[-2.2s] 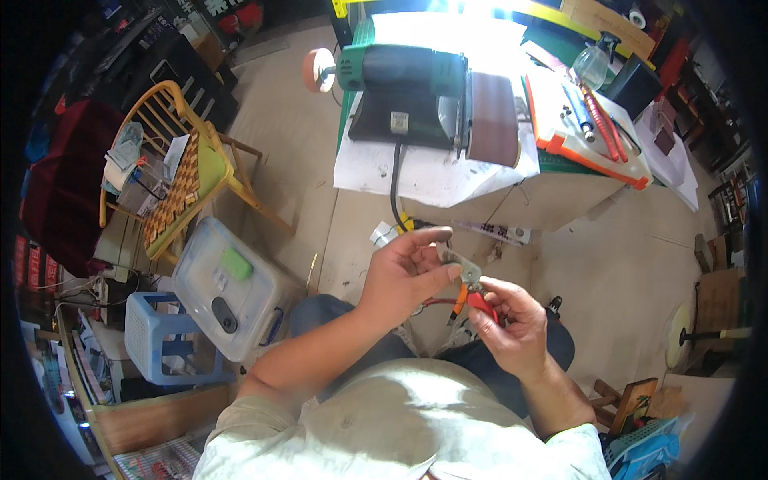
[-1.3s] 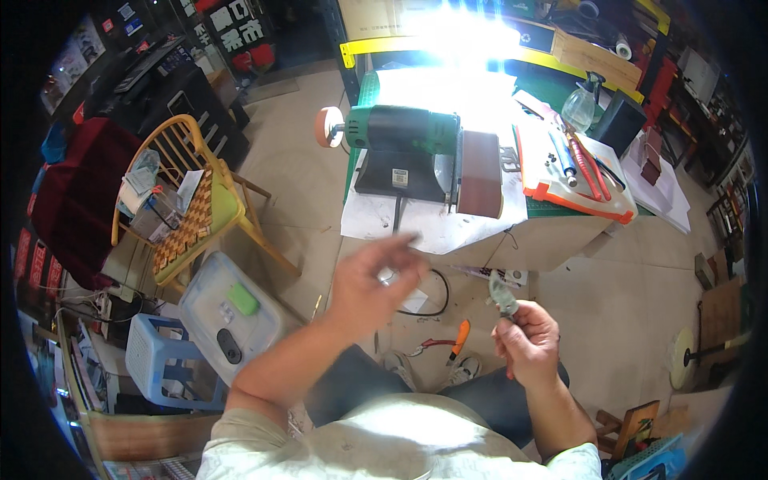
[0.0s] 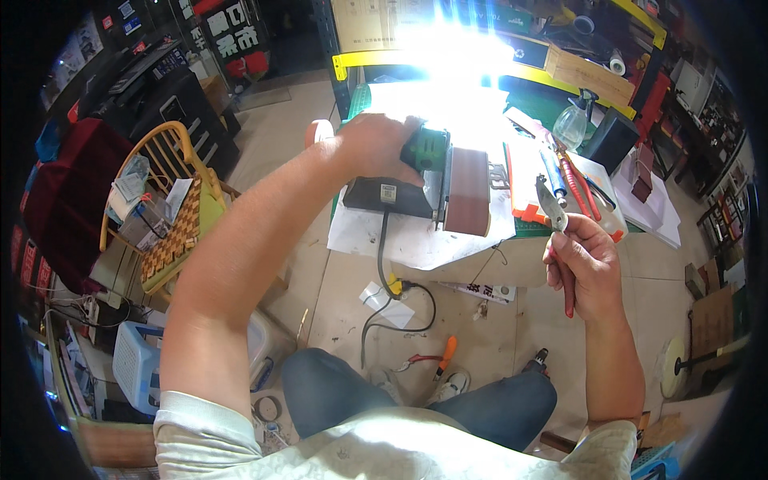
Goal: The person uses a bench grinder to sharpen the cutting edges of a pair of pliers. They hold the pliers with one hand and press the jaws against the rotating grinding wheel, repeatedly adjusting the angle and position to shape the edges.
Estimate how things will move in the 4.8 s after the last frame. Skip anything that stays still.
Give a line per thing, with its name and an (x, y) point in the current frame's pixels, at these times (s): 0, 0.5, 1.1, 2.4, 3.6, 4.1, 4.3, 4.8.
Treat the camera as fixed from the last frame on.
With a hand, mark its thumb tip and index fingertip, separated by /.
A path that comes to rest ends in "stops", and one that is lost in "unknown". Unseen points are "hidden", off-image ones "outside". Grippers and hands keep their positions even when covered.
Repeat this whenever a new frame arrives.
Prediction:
red-handled pruning shear half: (562, 240) (560, 225) (563, 210) (572, 225) (602, 251) (466, 158) (447, 161) (442, 157)
green bench grinder with sanding belt: (408, 174) (409, 173) (409, 173) (364, 202) (395, 210) (404, 214) (406, 186) (406, 186)
left hand: (418, 184)/(414, 126) (418, 183)/(409, 133) (398, 174)/(414, 135) (364, 198)/(328, 183) (406, 206)/(363, 232) (412, 204)/(385, 232) (410, 199)/(383, 191) (438, 173)/(428, 144)
right hand: (558, 232)/(551, 223) (559, 215)/(549, 209) (561, 199)/(552, 194) (567, 211)/(558, 212) (595, 225)/(584, 229) (460, 147)/(456, 159) (439, 149)/(437, 159) (435, 152)/(434, 162)

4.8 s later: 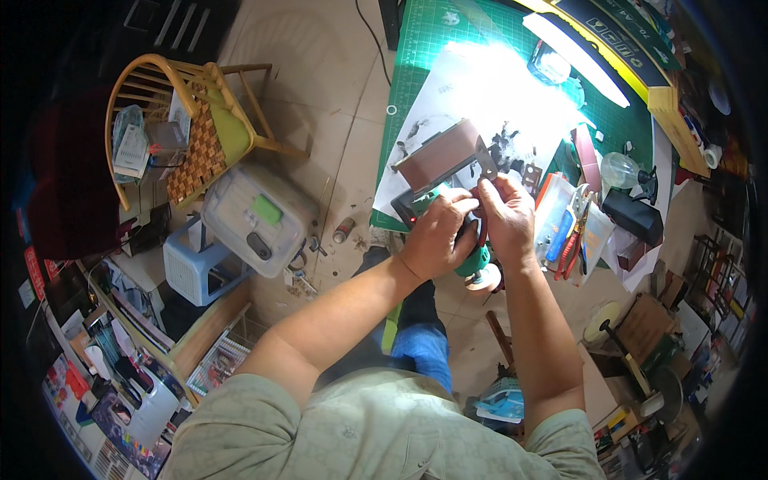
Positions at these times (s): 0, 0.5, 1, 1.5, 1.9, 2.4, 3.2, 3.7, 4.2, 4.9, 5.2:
red-handled pruning shear half: (486, 187) (481, 172) (482, 172) (481, 171) (482, 172) (480, 173) (478, 173) (480, 173) (479, 174) (482, 179) (483, 180)
left hand: (472, 225)/(476, 201) (476, 233)/(478, 205) (478, 230)/(485, 208) (479, 230)/(485, 208) (478, 230)/(486, 210) (475, 231)/(481, 214) stops

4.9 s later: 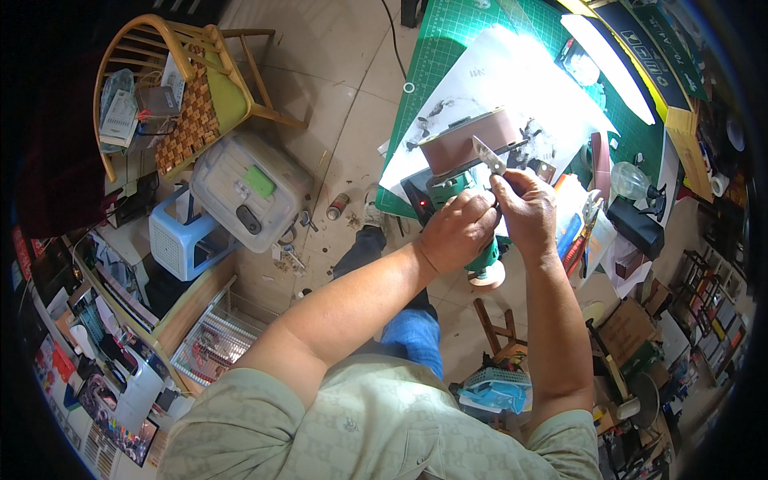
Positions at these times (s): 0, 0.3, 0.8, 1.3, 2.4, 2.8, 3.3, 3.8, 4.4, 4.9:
red-handled pruning shear half: (498, 172) (499, 173) (499, 175) (497, 169) (528, 185) (521, 252) (507, 260) stops
left hand: (487, 226)/(495, 211) (488, 226)/(495, 213) (490, 227)/(496, 214) (490, 225)/(497, 209) (487, 225)/(495, 212) (494, 227)/(496, 208) (495, 231)/(494, 218) (500, 227)/(493, 210) stops
right hand: (495, 180)/(496, 176) (497, 183)/(496, 180) (499, 185)/(498, 181) (494, 180)/(495, 176) (523, 183)/(517, 179) (530, 239)/(497, 237) (515, 247)/(494, 254) (513, 246)/(487, 253) stops

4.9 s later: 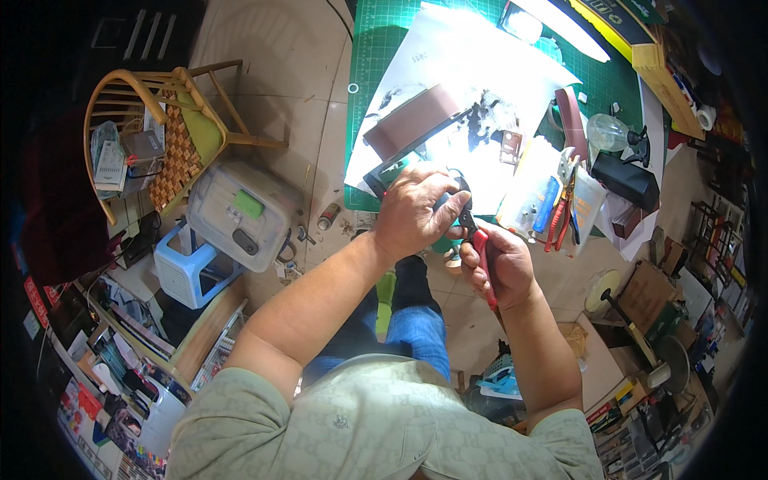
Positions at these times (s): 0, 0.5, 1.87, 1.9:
red-handled pruning shear half: (476, 236) (473, 238) (322, 200) (321, 198)
left hand: (464, 199)/(453, 189) (471, 210)/(452, 186) (323, 180)/(328, 178) (318, 177)/(323, 175)
right hand: (487, 223)/(454, 231) (486, 222)/(458, 238) (402, 232)/(407, 216) (402, 229)/(409, 212)

